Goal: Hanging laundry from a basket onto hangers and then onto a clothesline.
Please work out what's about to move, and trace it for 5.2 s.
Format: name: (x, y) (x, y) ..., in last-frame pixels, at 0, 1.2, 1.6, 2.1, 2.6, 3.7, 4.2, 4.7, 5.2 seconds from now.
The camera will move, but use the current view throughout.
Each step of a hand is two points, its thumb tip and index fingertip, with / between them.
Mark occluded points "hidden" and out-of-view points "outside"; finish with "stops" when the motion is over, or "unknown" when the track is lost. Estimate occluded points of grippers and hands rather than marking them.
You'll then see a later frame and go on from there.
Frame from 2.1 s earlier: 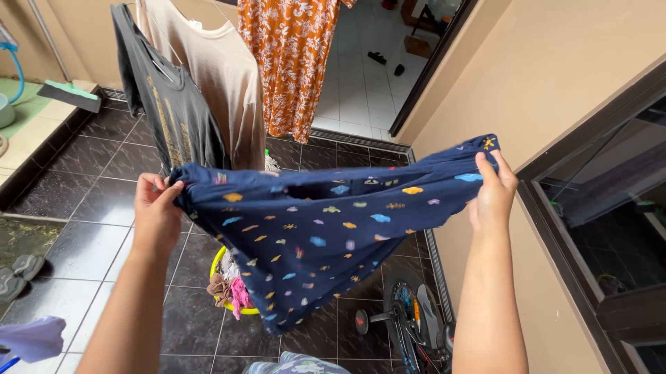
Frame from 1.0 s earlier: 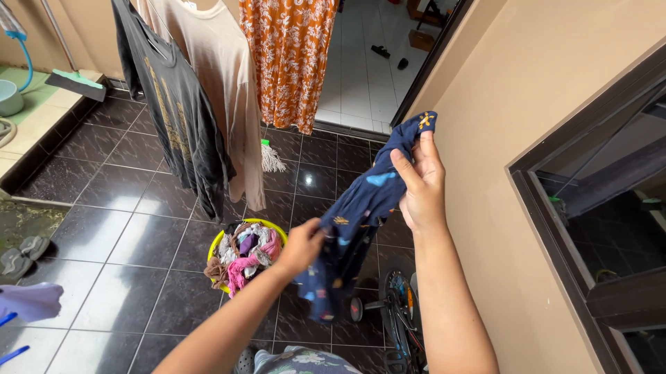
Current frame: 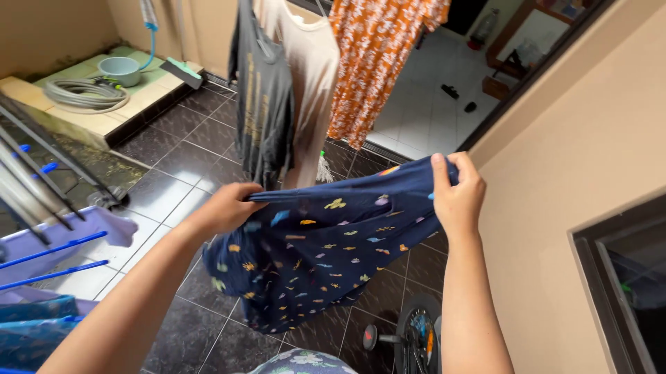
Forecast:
navy patterned dress: (317, 241) (142, 262) (148, 261) (166, 263) (199, 267) (237, 281) (256, 259) (285, 252) (278, 251)
black plastic hanger: hidden (87, 124) (99, 85) (225, 99) (332, 136) (314, 221) (327, 208) (334, 195) (344, 188)
left hand: (265, 203)/(264, 202) (170, 210)/(193, 205) (166, 210)/(188, 203) (184, 209)/(206, 204) (232, 208)/(248, 194) (256, 247)/(271, 208) (225, 222)/(231, 172) (220, 217)/(226, 187) (218, 202)/(229, 177)
right hand: (439, 156)/(445, 167) (79, 134)/(77, 103) (105, 94)/(97, 65) (259, 124)/(251, 125) (365, 162)/(337, 184) (325, 202)/(325, 209) (354, 190)/(360, 193) (366, 179)/(379, 190) (376, 178)/(381, 180)

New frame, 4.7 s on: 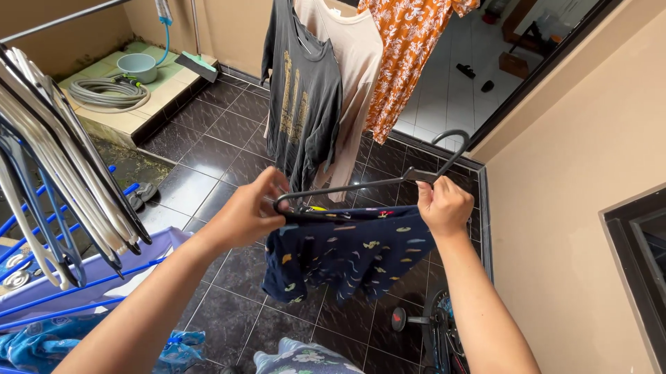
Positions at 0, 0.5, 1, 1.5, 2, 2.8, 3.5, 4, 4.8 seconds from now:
navy patterned dress: (343, 252) (343, 254) (329, 262) (357, 265) (367, 270) (354, 275) (333, 261) (352, 261) (409, 279)
black plastic hanger: (390, 195) (407, 190) (398, 204) (412, 204) (422, 206) (404, 208) (405, 207) (432, 190) (477, 207)
left hand: (281, 221)/(285, 191) (288, 209)/(301, 184) (285, 217)/(303, 203) (288, 224)/(305, 208) (300, 225)/(325, 206) (286, 195)/(300, 187) (305, 165)/(306, 162) (317, 195)/(305, 148) (313, 189)/(312, 190)
right hand: (419, 177)/(430, 187) (433, 177)/(435, 178) (426, 193)/(421, 212) (433, 190)/(444, 193) (445, 192)/(460, 202) (410, 200)/(437, 218) (407, 202)/(426, 214) (444, 180)/(453, 196) (498, 198)/(515, 216)

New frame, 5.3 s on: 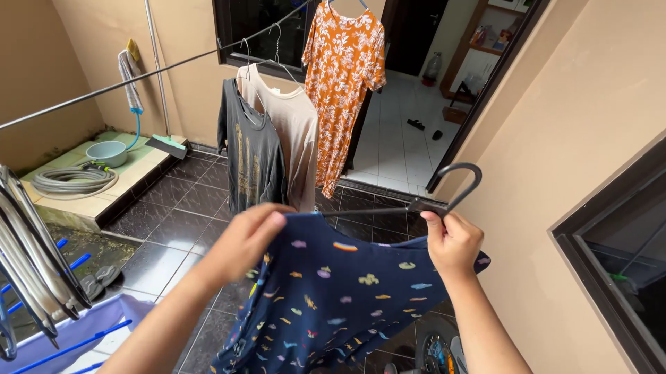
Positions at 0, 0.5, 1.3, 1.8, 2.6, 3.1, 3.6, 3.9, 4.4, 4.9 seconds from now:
navy patterned dress: (338, 298) (347, 308) (327, 307) (341, 271) (406, 205) (421, 168) (430, 156) (437, 148) (441, 115) (407, 86)
black plastic hanger: (408, 218) (396, 226) (368, 202) (384, 161) (439, 90) (466, 64) (466, 57) (465, 45) (453, 17) outside
left hand: (284, 217)/(289, 216) (316, 246)/(299, 245) (298, 214)/(270, 217) (325, 173)/(300, 174) (354, 130)/(354, 120) (379, 91)/(369, 93) (373, 103)/(372, 98) (376, 100)/(370, 95) (362, 45)/(357, 37) (345, 28)/(336, 5)
right hand: (423, 209)/(431, 211) (403, 214)/(423, 228) (446, 232)/(448, 230) (443, 202)/(453, 202) (486, 122)/(498, 130) (505, 98)/(514, 107) (504, 75)/(516, 81) (503, 62)/(515, 67) (485, 36)/(497, 45) (432, 9)/(443, 16)

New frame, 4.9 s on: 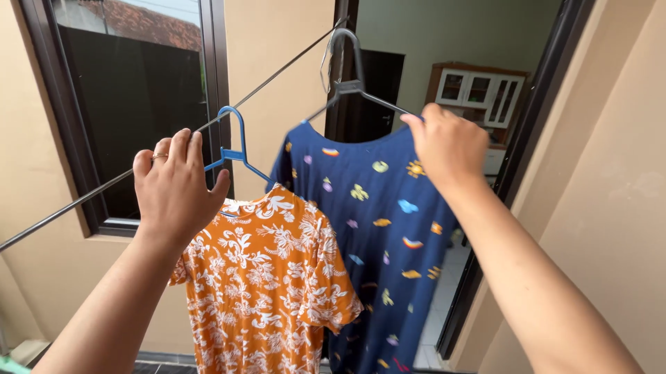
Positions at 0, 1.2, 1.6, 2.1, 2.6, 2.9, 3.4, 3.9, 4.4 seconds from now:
navy patterned dress: (380, 239) (326, 218) (338, 232) (333, 334) (318, 335) stops
black plastic hanger: (351, 99) (275, 142) (268, 160) (263, 168) (271, 170) stops
left hand: (223, 173)/(191, 133) (248, 190)/(219, 140) (249, 192)/(222, 145) (249, 190)/(229, 162) (276, 183)/(254, 162) (305, 203)/(305, 182) (328, 295)/(332, 252) (337, 357)/(341, 283) outside
right hand: (402, 117)/(430, 128) (312, 161)/(331, 164) (309, 181)/(331, 179) (300, 194)/(322, 192) (307, 191)/(321, 175) (325, 225)/(332, 193) (350, 302)/(350, 265) (379, 351)/(376, 299) outside

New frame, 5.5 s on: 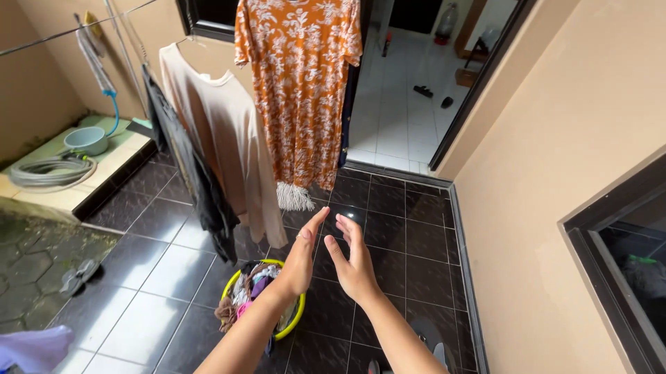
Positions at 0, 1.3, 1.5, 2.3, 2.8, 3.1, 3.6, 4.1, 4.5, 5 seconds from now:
dark gray printed shirt with wire hanger: (193, 177) (193, 177) (193, 177) (209, 173) (197, 169) (190, 197) (160, 189) (206, 189) (311, 201) (316, 136)
left hand: (306, 229)/(325, 209) (154, 215)/(194, 197) (142, 202)/(180, 185) (136, 203)/(175, 188) (142, 183)/(178, 168) (146, 174)/(182, 159) (126, 170)/(165, 154) (127, 156)/(172, 138) (190, 132)/(226, 121) (233, 107)/(248, 98)
right hand: (327, 239)/(339, 216) (195, 215)/(217, 190) (191, 179)/(208, 155) (234, 118)/(244, 130) (231, 119)/(242, 125) (235, 128)/(245, 131) (197, 114)/(210, 119) (296, 134)/(304, 133) (393, 120)/(402, 120) (369, 58)/(376, 60)

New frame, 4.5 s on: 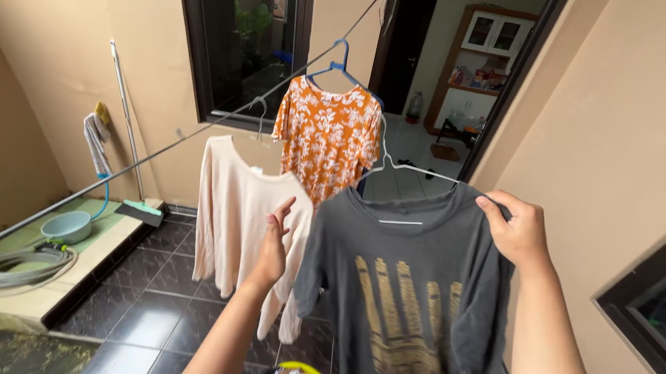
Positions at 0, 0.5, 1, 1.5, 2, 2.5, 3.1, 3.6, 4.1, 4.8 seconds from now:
dark gray printed shirt with wire hanger: (406, 286) (386, 211) (331, 158) (338, 181) (331, 147) (312, 122) (312, 122) hidden hidden hidden
bright pink garment: outside outside outside outside outside outside outside outside outside (317, 360)
left hand: (268, 216)/(293, 199) (302, 186)/(308, 175) (313, 182)/(311, 169) (315, 191)/(311, 181) (308, 200)/(308, 187) (273, 238)/(280, 218) (274, 343)/(287, 322) outside/(304, 373) outside outside
right hand: (480, 199)/(485, 198) (431, 137)/(435, 138) (359, 111)/(363, 120) (360, 140)/(365, 145) (360, 161)/(369, 154) (308, 237)/(319, 215) (312, 354)/(323, 330) outside/(333, 364) outside outside/(338, 366)

